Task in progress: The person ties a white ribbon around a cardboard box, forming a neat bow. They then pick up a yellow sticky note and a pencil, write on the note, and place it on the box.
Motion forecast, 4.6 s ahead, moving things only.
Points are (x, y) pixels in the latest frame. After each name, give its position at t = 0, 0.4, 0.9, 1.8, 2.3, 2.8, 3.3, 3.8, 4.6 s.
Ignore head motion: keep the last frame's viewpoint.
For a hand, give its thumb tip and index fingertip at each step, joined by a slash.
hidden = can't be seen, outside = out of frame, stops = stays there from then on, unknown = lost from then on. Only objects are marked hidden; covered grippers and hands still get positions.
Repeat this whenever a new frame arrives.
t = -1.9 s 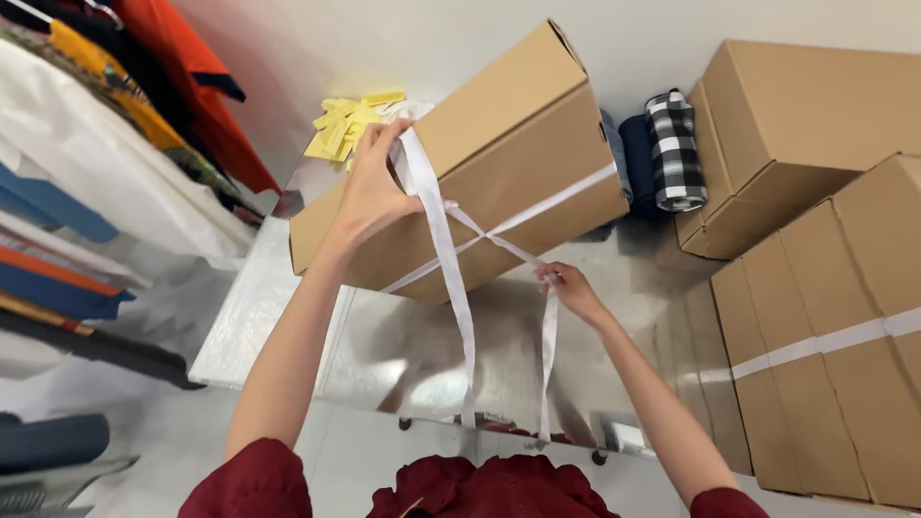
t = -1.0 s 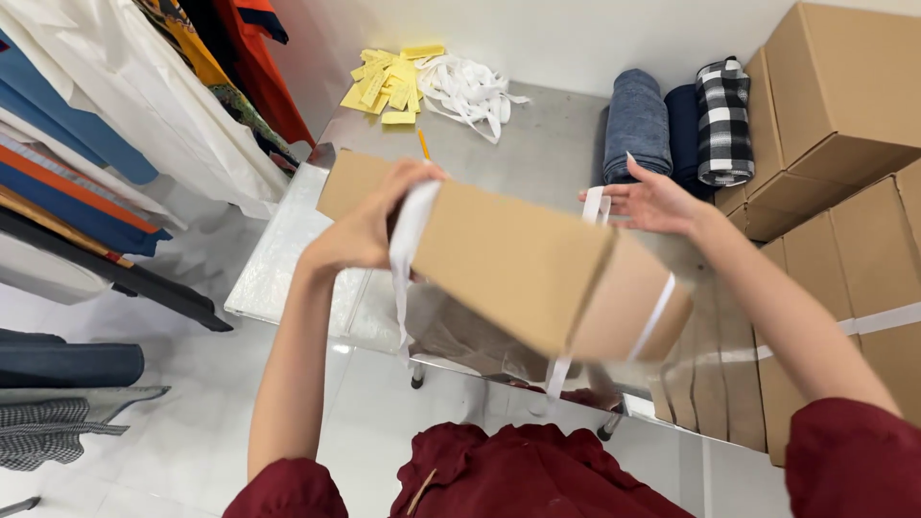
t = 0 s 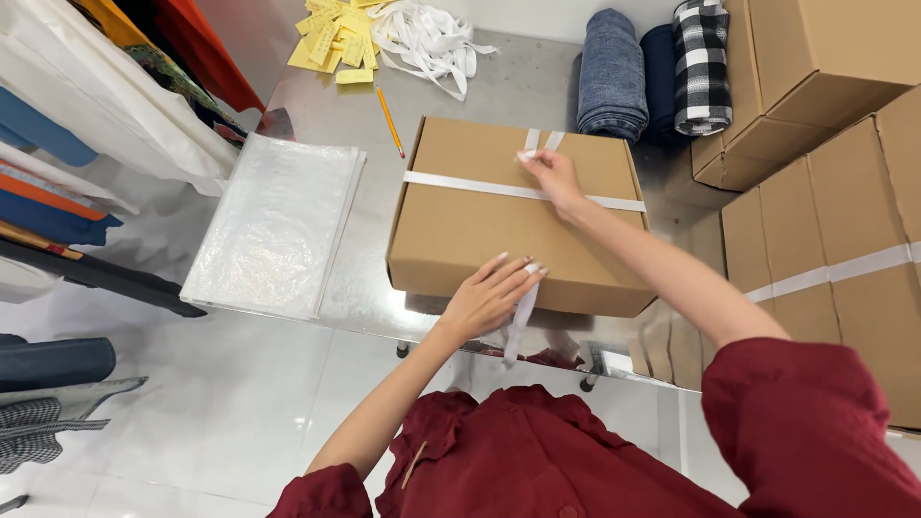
left hand: (511, 297)/(543, 272) (511, 287)/(526, 265) (525, 175)/(529, 180) (489, 77)/(487, 63) (521, 200)/(521, 208) (526, 188)/(523, 194) (536, 173)/(530, 190) (535, 192)/(535, 191) (531, 180)/(527, 177)
right hand: (518, 157)/(520, 154) (537, 198)/(539, 198) (534, 188)/(536, 182) (512, 208)/(515, 205) (514, 210)/(517, 206) (528, 195)/(525, 194) (532, 190)/(530, 186) (519, 192)/(518, 188) (514, 190)/(506, 182)

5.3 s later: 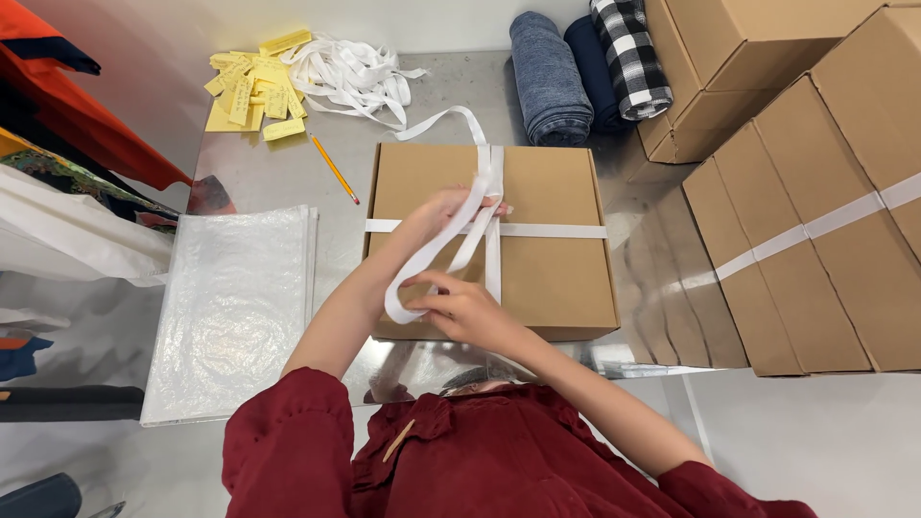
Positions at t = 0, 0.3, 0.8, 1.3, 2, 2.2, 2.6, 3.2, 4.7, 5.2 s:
left hand: (504, 206)/(499, 205) (491, 199)/(486, 193) (503, 199)/(503, 198) (502, 201)/(505, 201) (496, 197)/(489, 192) (494, 199)/(491, 198) (491, 199)/(483, 196) (497, 198)/(497, 198) (464, 207)/(469, 216) (462, 217)/(461, 226)
right hand: (421, 315)/(407, 310) (464, 294)/(444, 277) (477, 239)/(461, 229) (479, 239)/(449, 242) (547, 201)/(552, 193) (578, 205)/(587, 193) (650, 210)/(657, 200) (496, 202)/(482, 214) (515, 227)/(505, 216) (518, 228)/(494, 232)

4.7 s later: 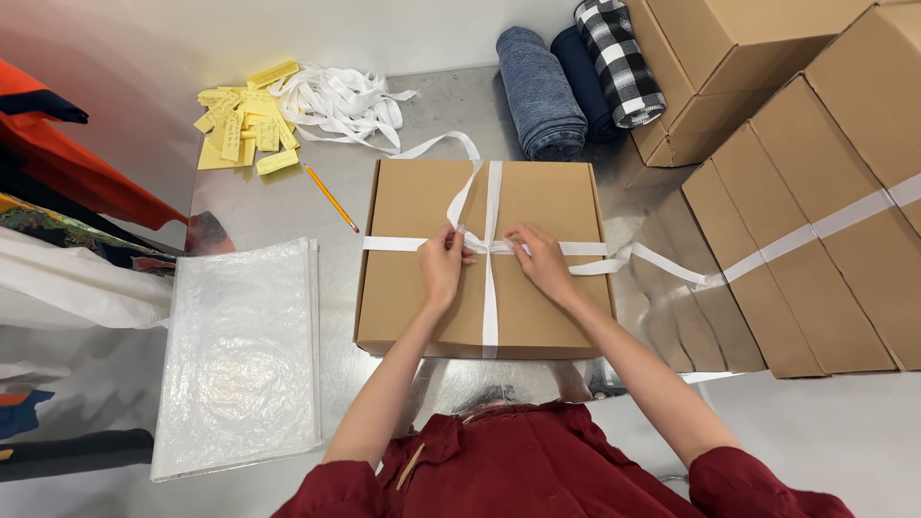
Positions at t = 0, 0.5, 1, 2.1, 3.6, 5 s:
long white ribbon: (488, 248) (487, 249) (489, 252) (492, 252) (488, 273) (483, 251)
left hand: (461, 229)/(467, 237) (460, 239)/(459, 248) (416, 220)/(427, 226) (449, 242)/(452, 224) (388, 445)/(366, 427) (459, 209)/(460, 209)
right hand: (514, 245)/(503, 234) (516, 246)/(493, 251) (517, 253)/(491, 260) (520, 253)/(491, 256) (519, 257)/(486, 255) (514, 257)/(483, 252)

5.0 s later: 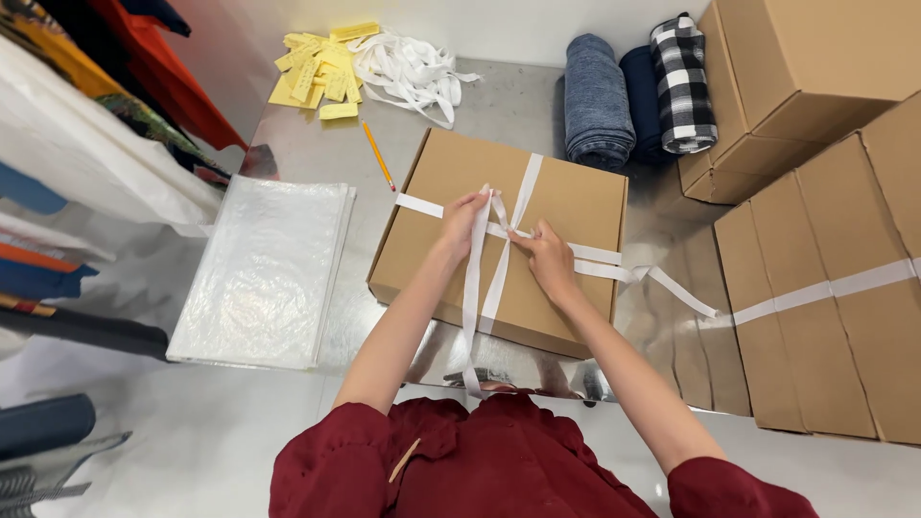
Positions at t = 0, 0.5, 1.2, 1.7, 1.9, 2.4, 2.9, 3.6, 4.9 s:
left hand: (495, 189)/(495, 190) (502, 182)/(505, 183) (513, 205)/(509, 190) (515, 210)/(525, 199) (517, 219)/(532, 209) (511, 221)/(527, 208) (503, 224)/(515, 206) (509, 218)/(515, 207) (518, 219)/(515, 203)
right hand: (534, 245)/(506, 234) (537, 244)/(508, 236) (535, 240)/(509, 235) (535, 244)/(510, 242) (536, 242)/(516, 244) (547, 251)/(555, 258) (560, 212)/(546, 217) (534, 211)/(548, 206) (519, 216)/(517, 212)

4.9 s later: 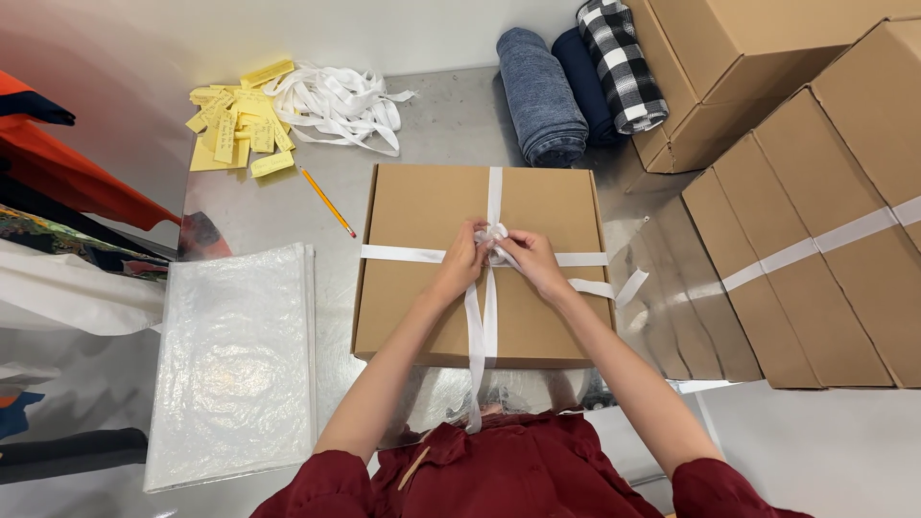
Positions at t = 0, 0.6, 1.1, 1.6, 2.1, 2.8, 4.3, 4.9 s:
left hand: (492, 242)/(485, 225) (477, 254)/(491, 229) (477, 246)/(479, 237) (482, 234)/(490, 227) (437, 233)/(436, 220) (456, 225)/(446, 216) (475, 293)/(472, 292) (464, 269)/(473, 276)
right hand: (493, 239)/(489, 235) (495, 246)/(487, 249) (499, 259)/(494, 256) (497, 255)/(493, 250) (530, 246)/(526, 247) (538, 249)/(532, 252) (523, 302)/(539, 287) (538, 278)/(525, 286)

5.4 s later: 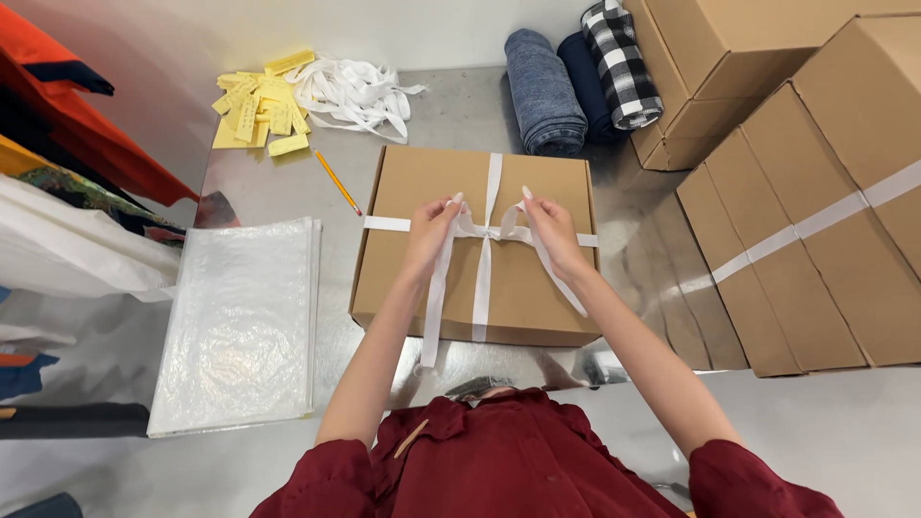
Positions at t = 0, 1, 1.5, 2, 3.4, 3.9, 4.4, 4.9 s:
left hand: (464, 200)/(468, 209) (475, 188)/(478, 191) (480, 207)/(480, 189) (481, 204)/(462, 195) (478, 220)/(480, 212) (486, 198)/(481, 199) (465, 198)/(469, 190) (462, 183)/(456, 170)
right hand: (525, 197)/(516, 206) (497, 203)/(506, 194) (497, 199)/(495, 194) (476, 210)/(476, 187) (501, 222)/(490, 223) (496, 223)/(485, 219) (497, 241)/(489, 239) (509, 237)/(508, 213)

